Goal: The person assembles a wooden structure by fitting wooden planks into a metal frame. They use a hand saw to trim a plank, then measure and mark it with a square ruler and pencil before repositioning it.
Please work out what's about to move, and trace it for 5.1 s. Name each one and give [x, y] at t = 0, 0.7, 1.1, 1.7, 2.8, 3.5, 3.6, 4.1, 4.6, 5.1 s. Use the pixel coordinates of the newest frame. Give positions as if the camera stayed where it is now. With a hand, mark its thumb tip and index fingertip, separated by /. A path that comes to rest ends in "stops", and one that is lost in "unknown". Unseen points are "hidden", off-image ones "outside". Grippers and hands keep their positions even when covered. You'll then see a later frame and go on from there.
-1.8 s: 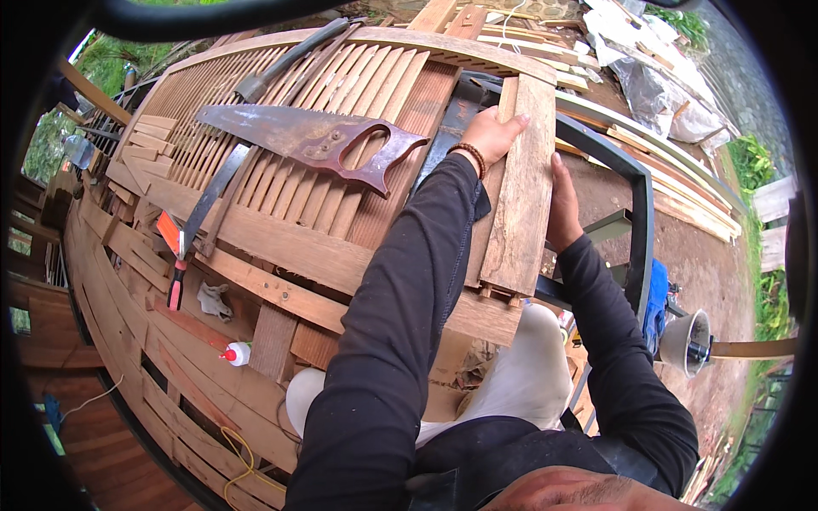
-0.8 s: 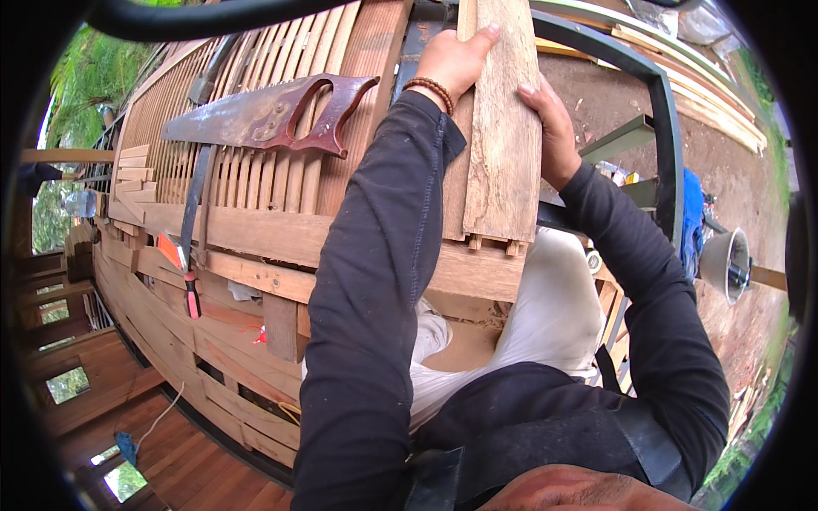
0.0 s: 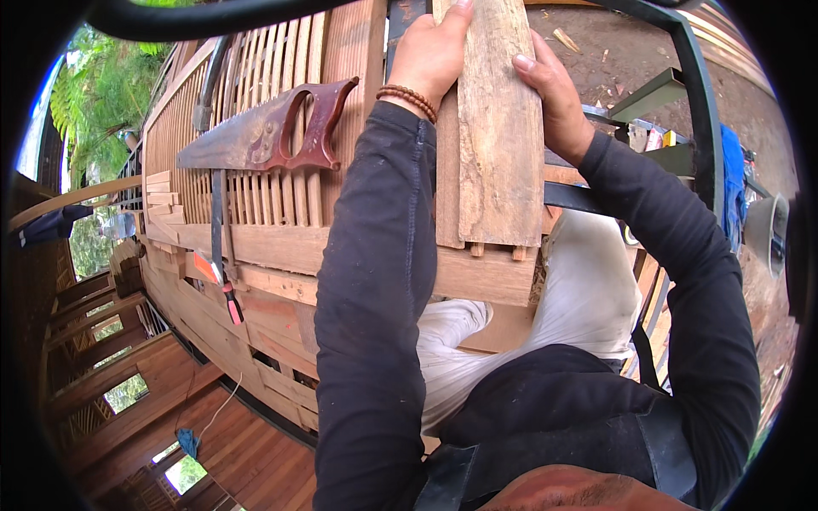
short wooden plank with two tenons: [496, 105] [494, 104] [503, 80] [502, 89] [498, 106] [491, 113] [493, 111] [478, 107] [476, 86] [490, 84]
left hand: [460, 5]/[469, 28] [462, 7]/[458, 33] [467, 0]/[460, 29] [470, 1]/[453, 24] [457, 22]/[464, 9] [451, 8]/[456, 27] [453, 7]/[458, 27] [445, 3]/[456, 26] [440, 8]/[458, 22] [451, 7]/[471, 19]
right hand: [521, 59]/[496, 30] [519, 61]/[495, 27] [523, 59]/[500, 24] [524, 57]/[497, 28] [521, 57]/[496, 27] [511, 63]/[481, 45] [511, 64]/[483, 47] [506, 61]/[494, 20] [499, 59]/[492, 20] [507, 59]/[501, 20]

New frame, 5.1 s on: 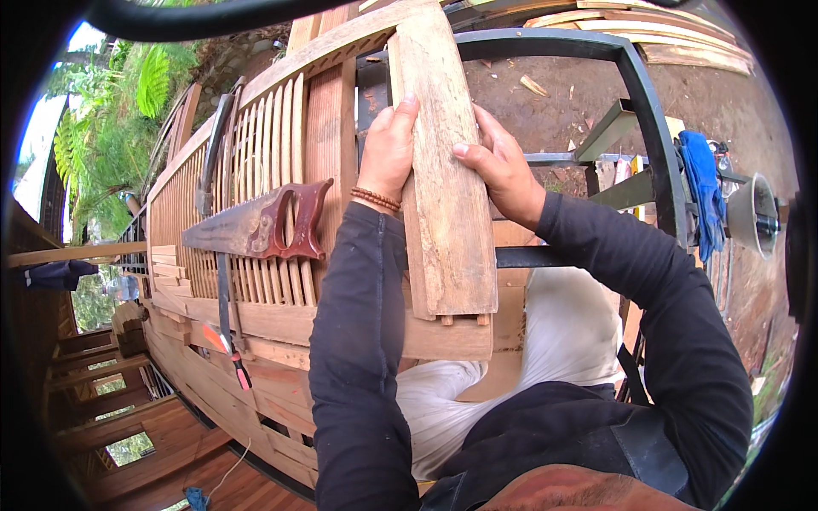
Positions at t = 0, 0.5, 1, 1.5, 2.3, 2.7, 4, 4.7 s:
short wooden plank with two tenons: [445, 166] [444, 165] [446, 163] [445, 162] [436, 165] [437, 164] [444, 172] [453, 187]
left hand: [405, 98]/[425, 103] [405, 101]/[423, 106] [412, 98]/[429, 106] [407, 94]/[425, 109] [399, 103]/[420, 112] [399, 104]/[420, 114] [424, 103]/[433, 115] [428, 100]/[440, 111]

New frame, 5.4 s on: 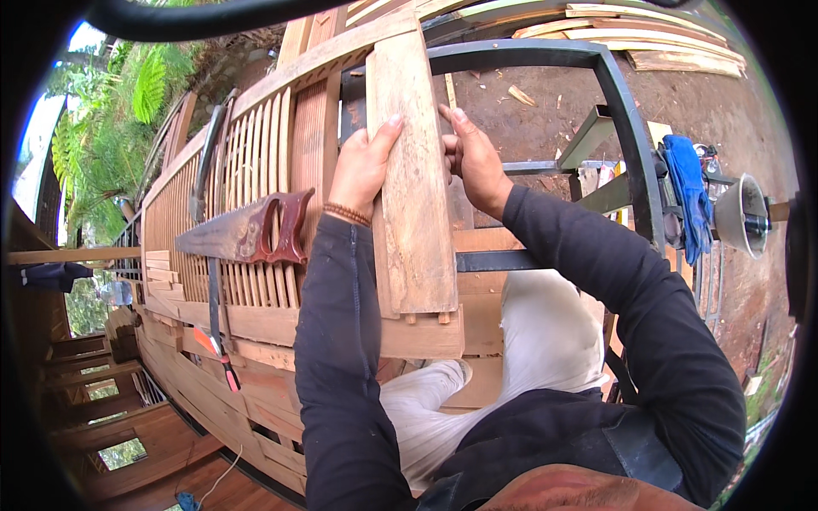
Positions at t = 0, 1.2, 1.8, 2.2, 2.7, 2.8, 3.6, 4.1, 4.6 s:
short wooden plank with two tenons: [412, 172] [413, 172] [412, 174] [432, 164] [441, 164] [436, 166] [422, 171] stops
right hand: [450, 114]/[429, 112] [426, 133]/[430, 106] [432, 124]/[431, 102] [479, 6]/[474, 11] [420, 58]/[410, 68] [414, 70]/[405, 79] [408, 73]/[400, 81] stops

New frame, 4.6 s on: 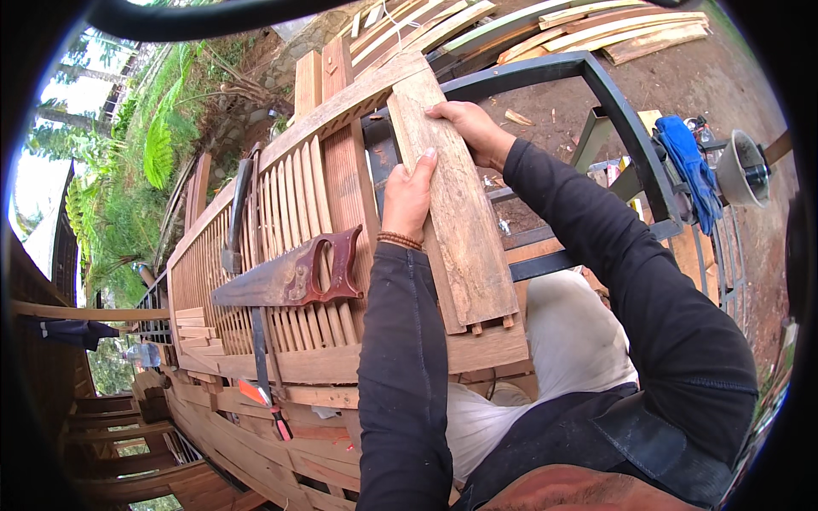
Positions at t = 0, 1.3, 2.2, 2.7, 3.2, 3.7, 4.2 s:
short wooden plank with two tenons: [455, 197] [463, 191] [453, 186] [456, 183] [461, 178] [465, 177] [469, 175]
short dark pencil: hidden hidden hidden [585, 358] [556, 321] [532, 319] [525, 311]
left hand: [427, 152]/[434, 159] [431, 138]/[439, 145] [423, 134]/[429, 141] [428, 131]/[434, 139] [430, 130]/[434, 138] stops
right hand: [427, 111]/[419, 119] [578, 253]/[569, 230] unknown

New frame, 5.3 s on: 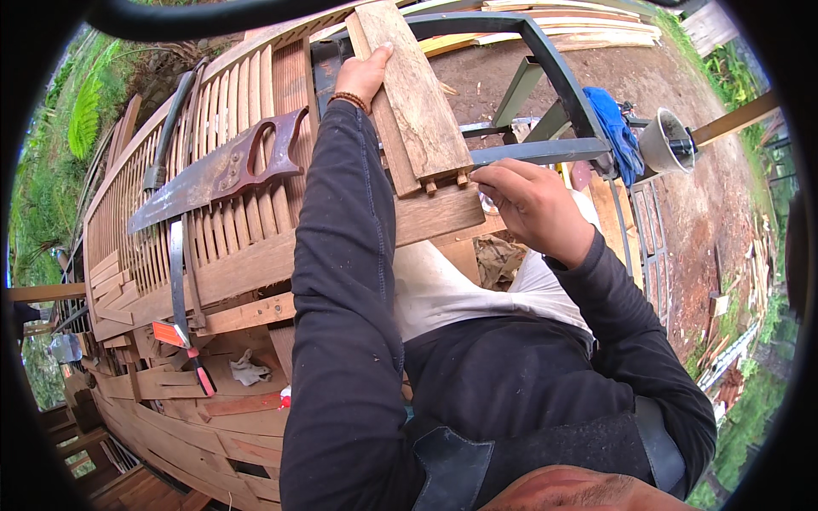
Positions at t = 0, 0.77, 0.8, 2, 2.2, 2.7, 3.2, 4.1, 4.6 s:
short wooden plank with two tenons: [413, 89] [415, 91] [415, 89] [422, 83] [426, 83] [418, 87] [402, 97] [430, 80] [427, 81]
short dark pencil: [481, 181] hidden hidden hidden hidden [502, 183] [496, 196] hidden hidden
right hand: [492, 193]/[482, 180] [463, 204]/[448, 191] [464, 205]/[449, 192] [453, 203]/[436, 195] [456, 202]/[442, 193] [510, 195]/[504, 179] [503, 205]/[499, 192] [488, 182]/[472, 178] [492, 182]/[475, 175]

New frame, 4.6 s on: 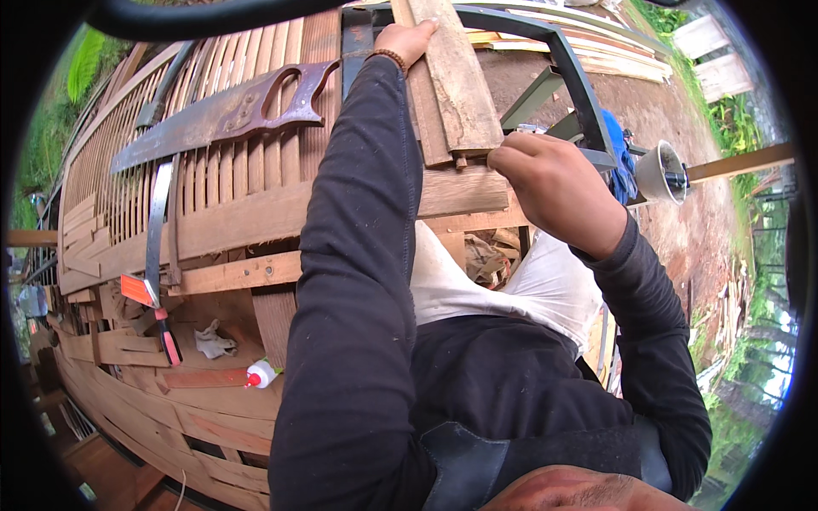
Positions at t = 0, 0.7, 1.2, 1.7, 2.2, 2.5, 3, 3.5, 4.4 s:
short wooden plank with two tenons: [451, 66] [416, 77] [435, 68] [441, 69] [428, 70] [416, 74] [409, 67] [206, 148] [204, 194]
short dark pencil: hidden [516, 162] [501, 159] [525, 127] [541, 106] [517, 116] [512, 118] [509, 119] [518, 112]
left hand: [433, 22]/[412, 35] [414, 22]/[409, 38] [426, 22]/[414, 37] [427, 25]/[411, 37] [420, 24]/[412, 36] [411, 27]/[406, 36] [402, 18]/[399, 35] [181, 92]/[190, 96] [173, 173]/[158, 188]
right hand: [522, 169]/[508, 158] [515, 171]/[516, 159] [507, 168]/[503, 157] [487, 176]/[482, 168] [540, 111]/[534, 102] [515, 116]/[518, 120] [511, 120]/[513, 122] [510, 119]/[513, 120] [518, 113]/[516, 114]

